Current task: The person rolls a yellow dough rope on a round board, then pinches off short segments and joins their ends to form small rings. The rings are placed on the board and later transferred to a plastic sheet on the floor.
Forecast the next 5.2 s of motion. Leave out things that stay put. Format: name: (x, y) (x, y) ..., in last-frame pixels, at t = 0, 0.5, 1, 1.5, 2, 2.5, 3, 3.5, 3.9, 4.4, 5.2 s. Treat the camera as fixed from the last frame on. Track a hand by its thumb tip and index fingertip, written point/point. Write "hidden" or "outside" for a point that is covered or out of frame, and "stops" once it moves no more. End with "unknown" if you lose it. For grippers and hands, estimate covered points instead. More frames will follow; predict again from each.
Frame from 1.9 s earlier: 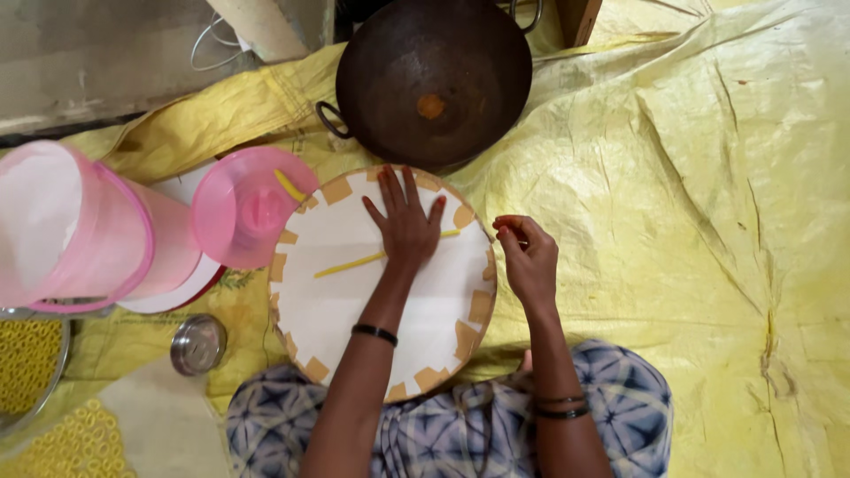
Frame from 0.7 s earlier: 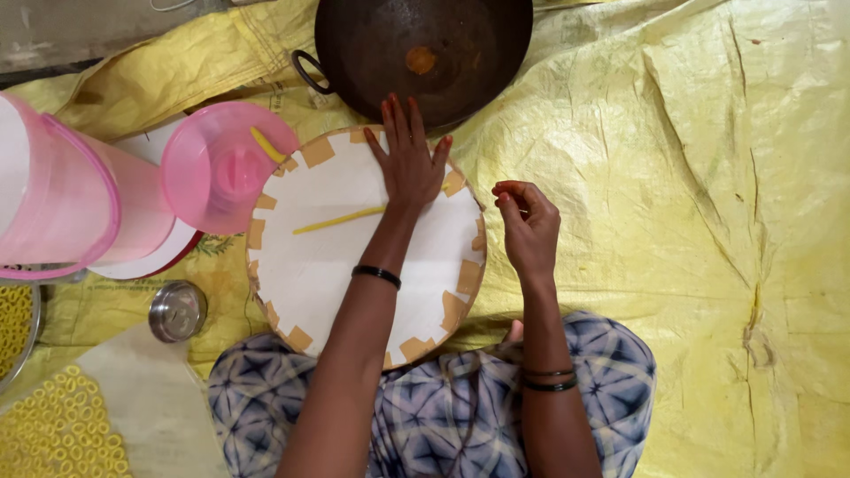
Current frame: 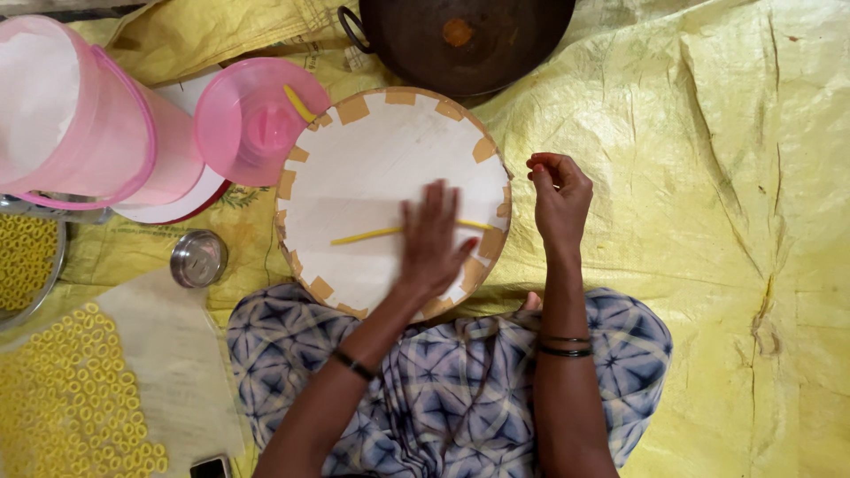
long yellow dough rope: (414, 227) (409, 179) (413, 211) (410, 180) (412, 196) (415, 208) (408, 179) (412, 225) (408, 184) (404, 216) (403, 181)
left hand: (480, 237)/(453, 187) (433, 119)/(400, 79) (449, 203)/(425, 154) (414, 150)/(381, 111) (422, 194)/(397, 148) (400, 196)/(370, 158) (386, 146)/(357, 106) (390, 235)/(360, 193) (373, 142)/(339, 104) (379, 215)/(357, 172) (366, 132)/(334, 96)

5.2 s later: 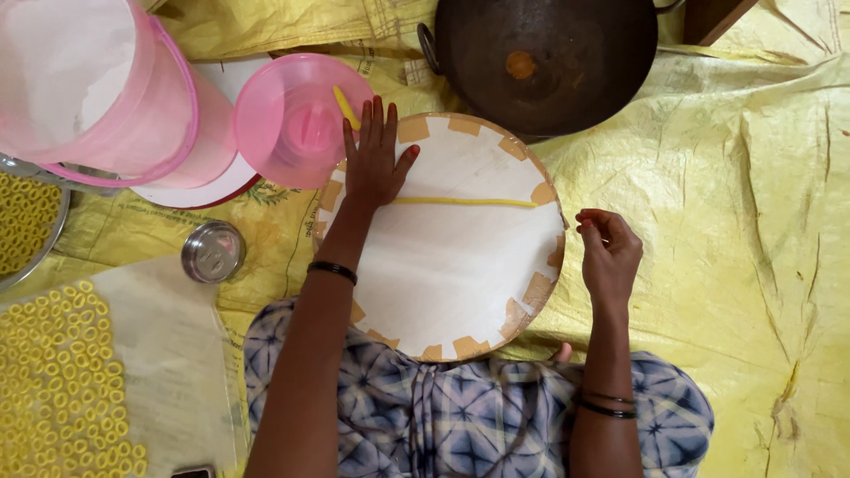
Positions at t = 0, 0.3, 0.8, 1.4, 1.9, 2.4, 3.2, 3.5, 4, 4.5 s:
long yellow dough rope: (445, 202) (441, 231) (440, 226) (438, 228) (437, 230) (438, 210) (437, 204) (436, 202) (435, 241) (437, 202)
left hand: (416, 147)/(389, 104) (422, 216)/(405, 169) (448, 208)/(423, 163) (453, 221)/(438, 173) (472, 217)/(449, 172) (476, 180)/(456, 135) (500, 171)/(474, 127) (501, 166)/(480, 120) (511, 260)/(497, 207) (534, 154)/(505, 110)

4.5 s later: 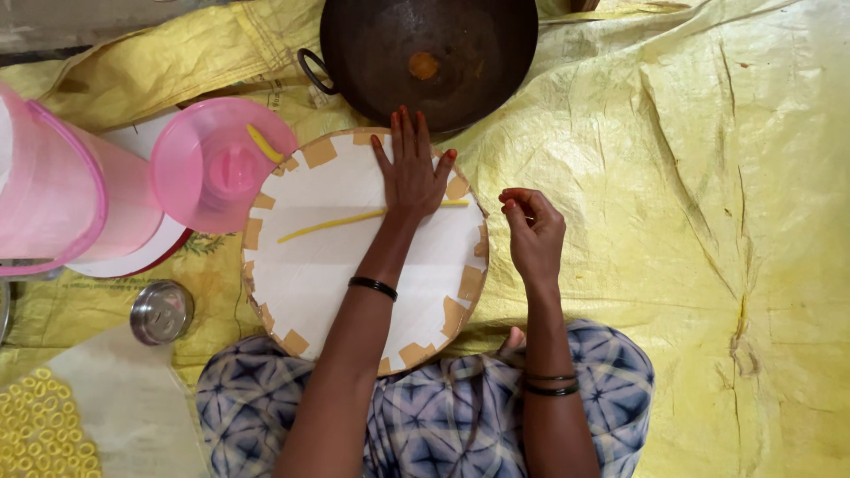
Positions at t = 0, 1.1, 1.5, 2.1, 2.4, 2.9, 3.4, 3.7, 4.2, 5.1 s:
long yellow dough rope: (372, 215) (382, 212) (376, 218) (377, 220) (372, 231) (374, 234) (363, 210) (361, 228) (362, 239) (361, 246)
left hand: (453, 149)/(418, 112) (315, 245)/(300, 217) (313, 237)/(310, 234) (308, 222)/(306, 211) (287, 220)/(287, 210) (385, 216)/(351, 180) (385, 155)/(346, 116) (392, 204)/(365, 160) (428, 216)/(396, 173) (451, 238)/(418, 191)
right hand: (510, 202)/(504, 194) (478, 216)/(478, 190) (468, 212)/(467, 199) (460, 202)/(461, 192) (463, 201)/(461, 189) (501, 200)/(496, 188) (505, 198)/(502, 186) (499, 199)/(495, 187) stops

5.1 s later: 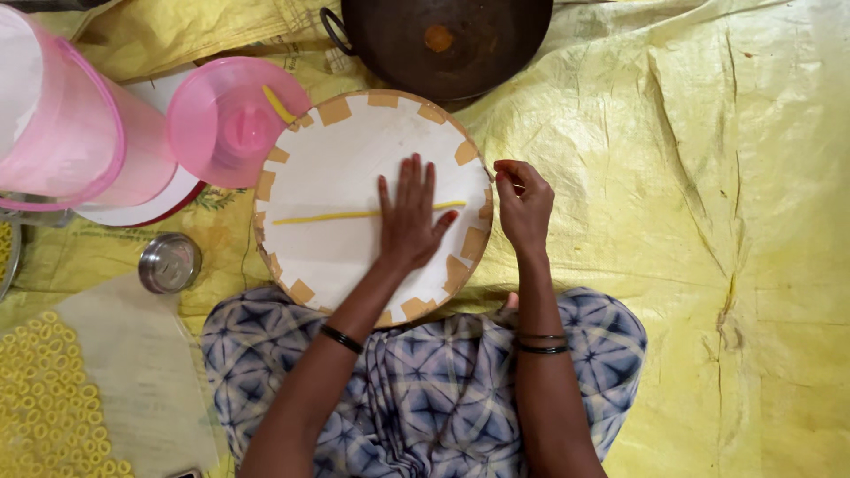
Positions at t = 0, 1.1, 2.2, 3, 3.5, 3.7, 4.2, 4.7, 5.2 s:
long yellow dough rope: (369, 214) (372, 221) (378, 210) (388, 208) (386, 181) (390, 198) (391, 204) (391, 190) (393, 194)
left hand: (458, 211)/(428, 164) (485, 228)/(458, 178) (484, 216)/(459, 164) (413, 233)/(348, 180) stops
right hand: (502, 173)/(498, 163) (502, 171)/(499, 162) (509, 163)/(506, 156) (432, 179)/(441, 139) (430, 119)/(441, 80) (426, 163)/(435, 123) (440, 157)/(445, 119) (437, 154)/(442, 118) (394, 164)/(398, 123)

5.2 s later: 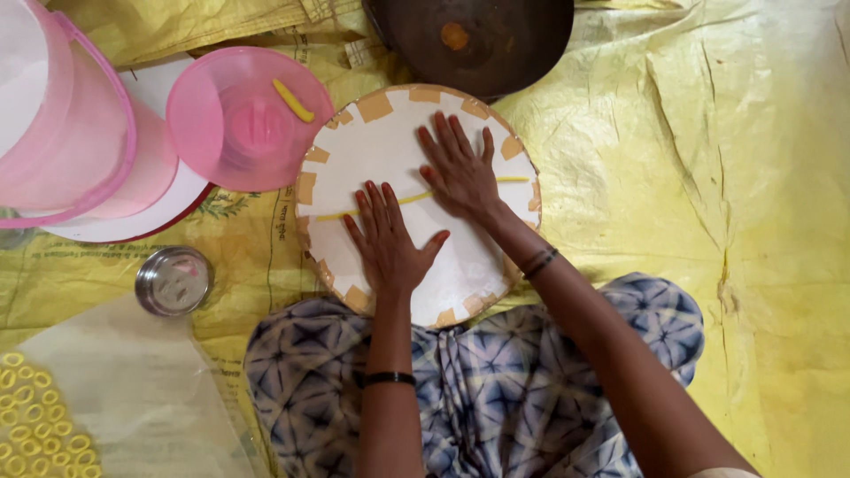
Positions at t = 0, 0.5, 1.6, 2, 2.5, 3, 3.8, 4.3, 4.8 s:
long yellow dough rope: (420, 197) (422, 182) (442, 187) (442, 192) (441, 179) (441, 180) (432, 192) (438, 163) (431, 196)
left hand: (449, 233)/(381, 183) (452, 226)/(381, 180) (300, 184)/(295, 151) (291, 182)/(292, 146) (290, 174)/(304, 136) (285, 178)/(303, 137) (276, 173)/(302, 133) (277, 173)/(307, 134) (274, 171)/(310, 134)
right hand: (419, 165)/(420, 125) (425, 143)/(426, 106) (421, 160)/(426, 122) (404, 167)/(407, 127) (397, 144)/(402, 103) (374, 154)/(382, 111) (373, 190)/(373, 147) (346, 116)/(352, 75) (352, 193)/(350, 151)

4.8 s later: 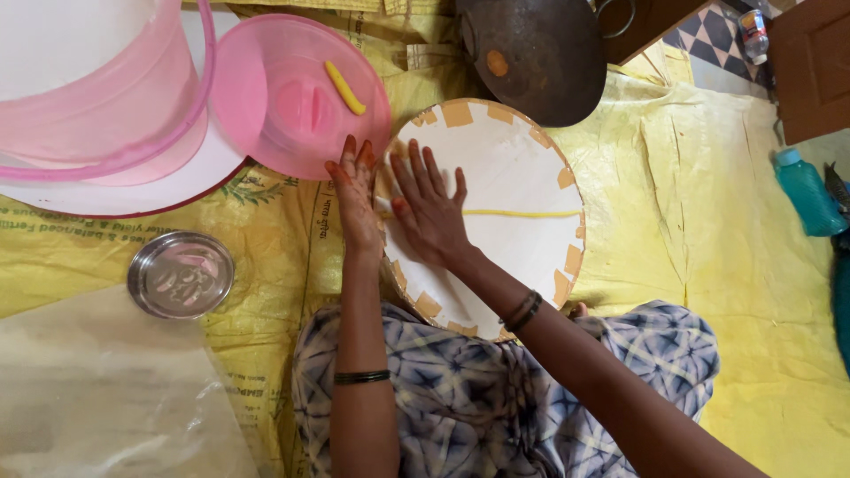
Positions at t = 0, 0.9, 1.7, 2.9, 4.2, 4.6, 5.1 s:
long yellow dough rope: (478, 212) (478, 221) (477, 224) (468, 225) (453, 196) (464, 230) (452, 194)
left hand: (325, 163)/(354, 131) (319, 168)/(346, 133) (350, 174)/(359, 131) (343, 172)/(360, 136) (333, 178)/(355, 143) stops
right hand: (395, 199)/(396, 155) (372, 211)/(375, 165) (453, 201)/(459, 162) (484, 194)/(487, 157) (501, 131)/(507, 99) (507, 225)/(500, 186) (504, 128)/(510, 98)

